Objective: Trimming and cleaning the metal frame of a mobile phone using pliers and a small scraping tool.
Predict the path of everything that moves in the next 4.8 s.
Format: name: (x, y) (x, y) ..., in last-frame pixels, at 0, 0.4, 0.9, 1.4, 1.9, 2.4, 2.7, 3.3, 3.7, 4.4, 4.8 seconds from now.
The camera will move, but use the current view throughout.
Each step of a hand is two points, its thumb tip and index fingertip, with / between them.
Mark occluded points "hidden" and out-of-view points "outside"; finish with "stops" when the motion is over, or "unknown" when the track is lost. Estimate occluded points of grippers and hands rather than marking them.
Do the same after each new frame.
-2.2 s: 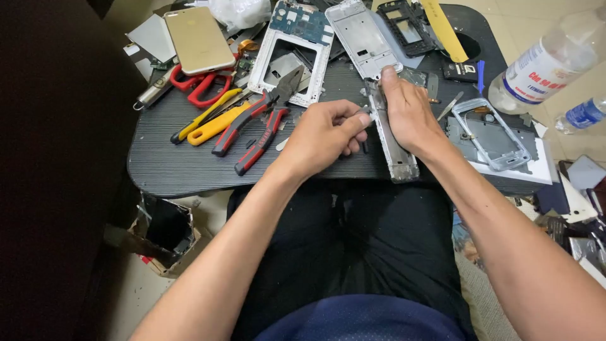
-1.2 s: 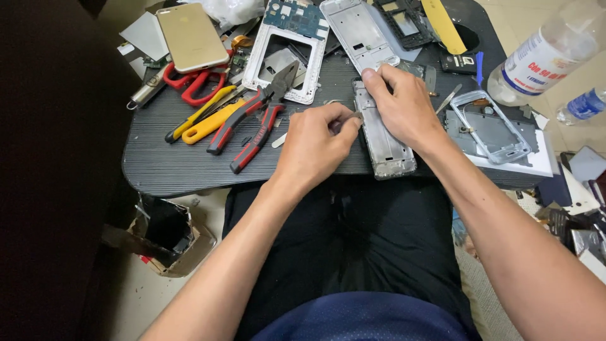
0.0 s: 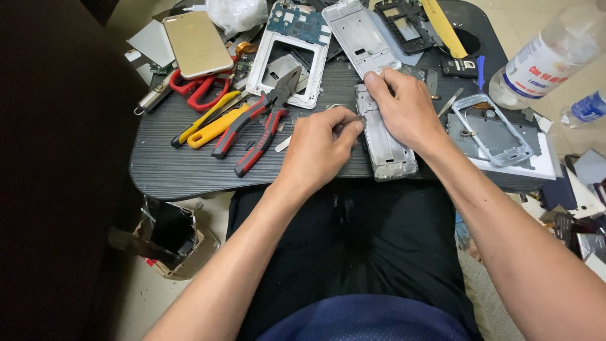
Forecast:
curved metal tweezers: (287, 142) (287, 142) (287, 142) (303, 120) (328, 98) (324, 79) (343, 134) (353, 133) (358, 134) (356, 135) (340, 128)
double-edged razor blade: (363, 120) (360, 121) (332, 124) (324, 139) stops
left hand: (354, 126)/(359, 127) (353, 127)/(358, 129) (333, 130)/(333, 128) (312, 116)/(293, 115) (330, 105)/(322, 100) (328, 92)/(320, 92) (352, 138)/(339, 122) (349, 136)/(344, 148) (351, 131)/(345, 146) (357, 142)/(346, 150) (342, 138)/(333, 145)
right hand: (370, 75)/(380, 104) (371, 74)/(380, 104) (368, 80)/(377, 104) (374, 90)/(383, 95) (372, 89)/(382, 97) (374, 89)/(383, 99) (372, 90)/(383, 98) (367, 89)/(380, 97) stops

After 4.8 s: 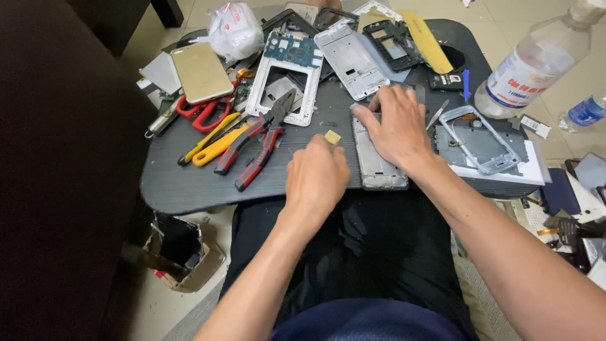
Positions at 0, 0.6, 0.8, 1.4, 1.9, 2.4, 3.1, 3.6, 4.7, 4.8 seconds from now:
silver metal phone frame: (379, 150) (376, 151) (374, 152) (396, 133) (386, 117) (405, 119) (400, 114) (383, 119) (373, 144) (375, 149)
curved metal tweezers: (332, 143) (306, 134) (298, 131) (322, 113) (343, 143) (319, 113) (302, 135) stops
small black screwdriver: hidden hidden hidden (355, 162) (355, 162) (355, 162) (364, 156) hidden (343, 138) (344, 140)
double-edged razor blade: (316, 153) (316, 153) (316, 153) (325, 122) stops
left hand: (334, 151)/(328, 158) (332, 146)/(327, 148) (312, 134)/(300, 133) (324, 127)/(311, 121) (357, 150)/(356, 137) (316, 145)/(312, 117) (362, 164)/(355, 156) (348, 170)/(338, 156) (354, 142)/(360, 138) (355, 143)/(359, 139)
right hand: (356, 108)/(374, 113) (369, 117)/(388, 112) (360, 191)/(370, 155) (428, 138)/(410, 124) (409, 120)/(439, 65) (405, 95)/(405, 87) (441, 72)/(407, 65) (423, 73)/(402, 75) (357, 101)/(352, 79) (353, 101)/(341, 100)

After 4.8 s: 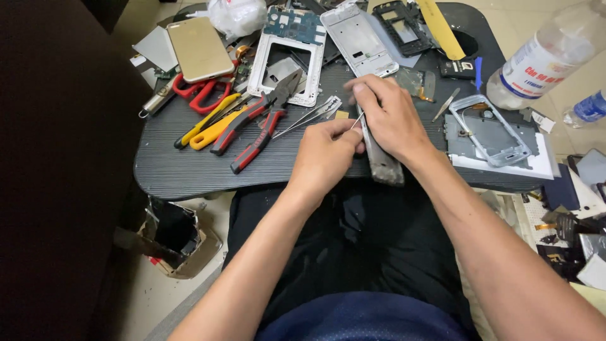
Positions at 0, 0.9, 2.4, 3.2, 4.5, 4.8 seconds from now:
silver metal phone frame: (379, 139) (371, 145) (368, 148) stops
small black screwdriver: (351, 128) (320, 158) hidden (322, 160) hidden hidden
left hand: (358, 133)/(362, 129) (335, 152)/(342, 142) (343, 152)/(340, 150) (329, 154)/(332, 150) (338, 175)/(341, 172) (341, 156)/(335, 160)
right hand: (358, 88)/(345, 87) (356, 88)/(354, 105) (345, 96)/(352, 107) (344, 96)/(351, 113) (345, 101)/(352, 104) (344, 100)/(352, 105)

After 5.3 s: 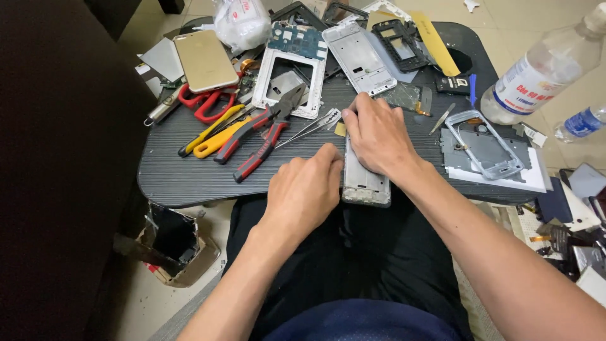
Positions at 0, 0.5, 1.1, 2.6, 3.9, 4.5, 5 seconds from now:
left hand: (334, 164)/(333, 165) (337, 168)/(332, 170) (336, 163)/(335, 163) (336, 151)/(331, 167) (329, 156)/(335, 163) (333, 161)/(341, 161) (336, 160)/(345, 158)
right hand: (345, 109)/(351, 116) (346, 109)/(353, 115) (347, 109)/(352, 117) (344, 110)/(352, 116) (353, 105)/(355, 115) (365, 104)/(357, 109) (362, 107)/(355, 111)

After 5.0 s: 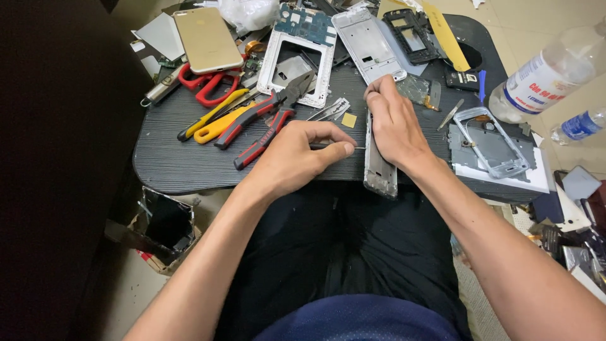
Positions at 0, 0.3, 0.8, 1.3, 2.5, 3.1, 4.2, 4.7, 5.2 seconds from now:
left hand: (346, 150)/(355, 148) (347, 148)/(355, 148) (343, 146)/(350, 149) (344, 148)/(351, 151) (340, 145)/(343, 146) (342, 151)/(340, 152) stops
right hand: (374, 95)/(366, 99) (374, 97)/(365, 101) (372, 96)/(363, 103) (372, 96)/(363, 104) (364, 107)/(355, 108) stops

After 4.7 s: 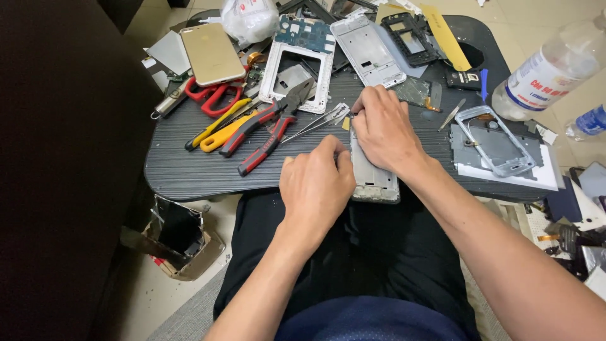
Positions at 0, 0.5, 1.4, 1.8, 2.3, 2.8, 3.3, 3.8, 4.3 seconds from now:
curved metal tweezers: (313, 124) (313, 124) (313, 124) (313, 124) (320, 115) (323, 103) (323, 152) (332, 149) (331, 147)
small black screwdriver: (336, 157) (336, 158) hidden hidden (328, 146) (328, 146) hidden hidden hidden
left hand: (343, 158)/(340, 158) (344, 158)/(342, 158) (348, 158)/(343, 158) (331, 142)/(324, 144) (319, 128)/(309, 118) (308, 119)/(311, 102) (324, 153)/(318, 161) (330, 149)/(322, 162) (333, 146)/(324, 160)
right hand: (363, 114)/(356, 114) (363, 113)/(356, 112) (364, 112)/(357, 112) (365, 114)/(361, 113) (379, 105)/(375, 105) (355, 107)/(360, 87) (355, 109)/(357, 110) stops

